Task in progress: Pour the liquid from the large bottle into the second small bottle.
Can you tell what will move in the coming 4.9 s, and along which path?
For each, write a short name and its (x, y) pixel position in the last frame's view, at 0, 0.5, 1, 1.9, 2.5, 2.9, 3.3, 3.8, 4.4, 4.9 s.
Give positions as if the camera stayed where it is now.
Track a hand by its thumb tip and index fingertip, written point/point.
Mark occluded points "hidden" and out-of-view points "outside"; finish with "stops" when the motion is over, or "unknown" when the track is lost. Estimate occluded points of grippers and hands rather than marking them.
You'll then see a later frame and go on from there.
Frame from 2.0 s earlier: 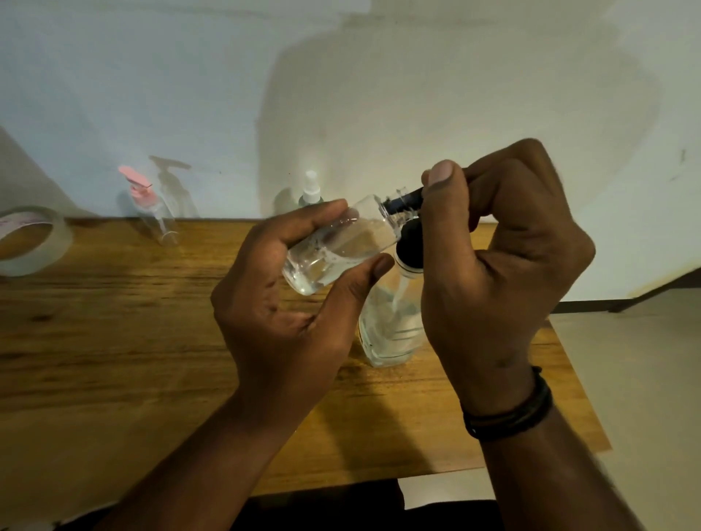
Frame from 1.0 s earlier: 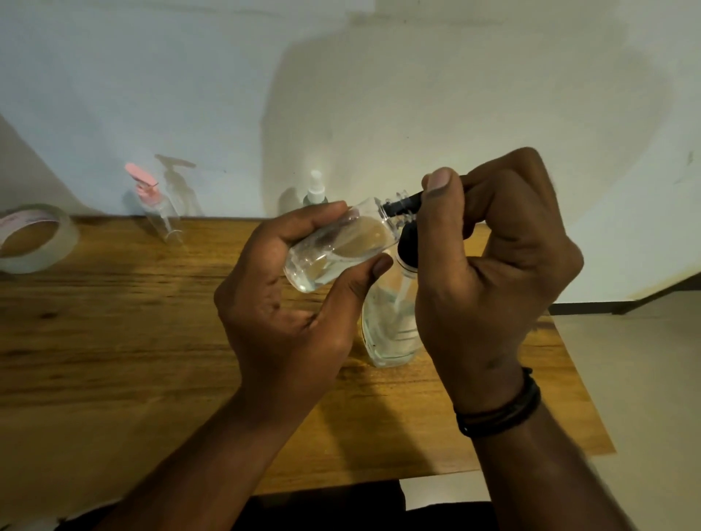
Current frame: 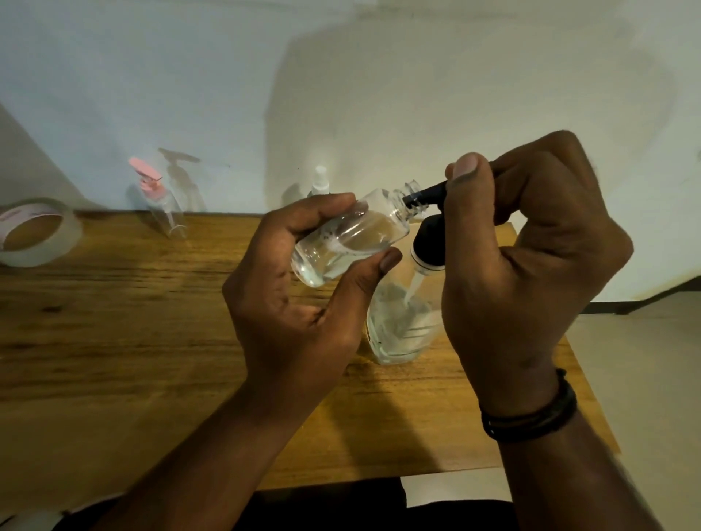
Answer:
right hand: (482, 162)/(459, 221) (481, 162)/(451, 216) (477, 159)/(460, 208) (462, 175)/(440, 230) (466, 173)/(444, 229) (464, 177)/(439, 231) (487, 169)/(459, 221) (486, 167)/(454, 218) (487, 167)/(457, 220) (479, 163)/(455, 214)

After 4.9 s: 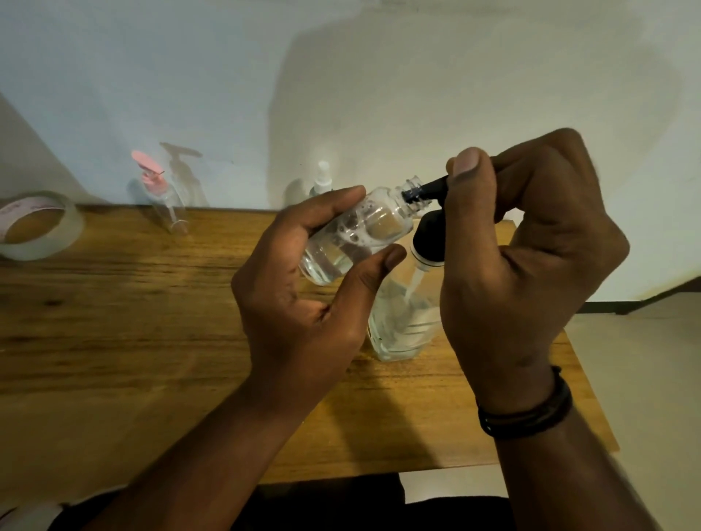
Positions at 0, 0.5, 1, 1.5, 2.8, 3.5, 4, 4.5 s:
right hand: (485, 160)/(460, 211) (489, 159)/(463, 213) (486, 159)/(459, 215) (486, 160)/(458, 214) (485, 170)/(456, 224) (501, 157)/(468, 212) (488, 159)/(460, 217) (483, 162)/(460, 218)

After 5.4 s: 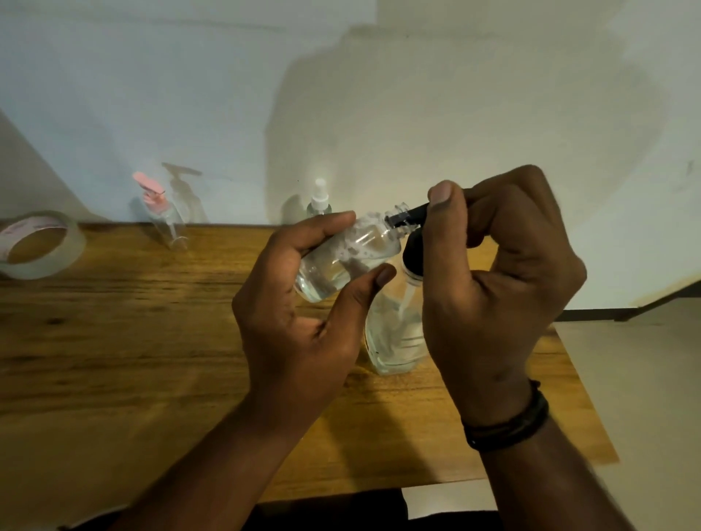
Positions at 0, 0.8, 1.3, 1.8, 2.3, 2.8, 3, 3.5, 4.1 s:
right hand: (457, 191)/(436, 245) (476, 183)/(451, 229) (468, 186)/(445, 232) (459, 183)/(441, 231) (460, 184)/(442, 235) (464, 186)/(442, 240) (461, 186)/(441, 238) (456, 188)/(433, 236) (451, 190)/(429, 241)

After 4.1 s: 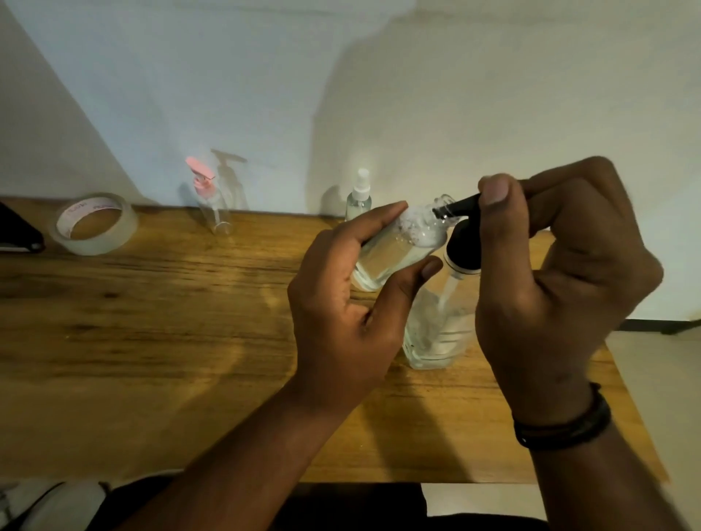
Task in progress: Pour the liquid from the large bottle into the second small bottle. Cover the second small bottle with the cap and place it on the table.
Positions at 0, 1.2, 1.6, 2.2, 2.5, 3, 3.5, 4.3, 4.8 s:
small clear bottle: (400, 245) (402, 243) hidden hidden hidden hidden hidden (261, 204) (270, 206)
pink spray cap with tube: hidden hidden hidden hidden hidden hidden (251, 458) (257, 439) (308, 332)

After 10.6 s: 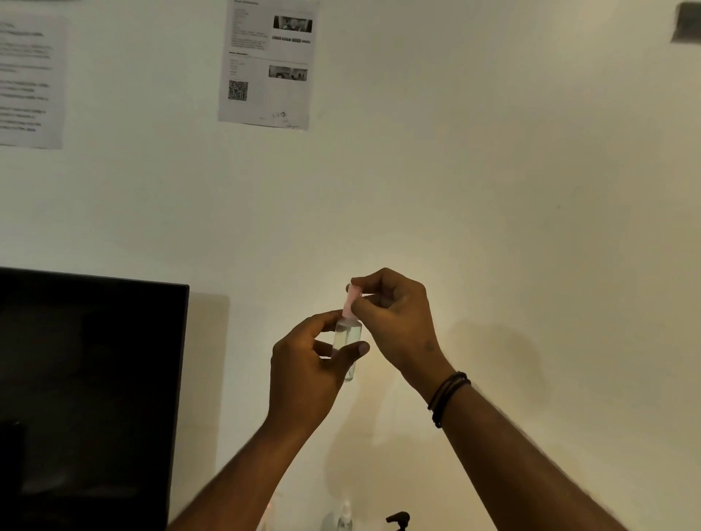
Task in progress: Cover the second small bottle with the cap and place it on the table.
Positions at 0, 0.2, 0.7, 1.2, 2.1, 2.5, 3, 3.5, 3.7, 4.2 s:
small clear bottle: (347, 345) (347, 345) (346, 347) (344, 345) (347, 349) (349, 355) (340, 359) (340, 372) (337, 383) (316, 477)
pink spray cap with tube: (352, 301) (352, 301) (351, 303) (350, 303) (357, 307) (359, 312) (347, 320) (344, 332) (339, 342) (320, 441)
left hand: (367, 340)/(348, 315) (367, 343)/(348, 315) (365, 345)/(348, 316) (365, 344)/(347, 314) (367, 352)/(352, 321) (370, 358)/(352, 328) (361, 359)/(345, 331) (360, 370)/(343, 341) (356, 382)/(338, 351) (325, 469)/(315, 443)
right hand: (355, 294)/(353, 287) (351, 299)/(350, 286) (348, 301)/(351, 290) (351, 300)/(350, 291) (347, 305)/(354, 296) (341, 313)/(357, 303) (347, 324)/(346, 306) (340, 342)/(342, 320) (336, 352)/(338, 325) (312, 446)/(315, 446)

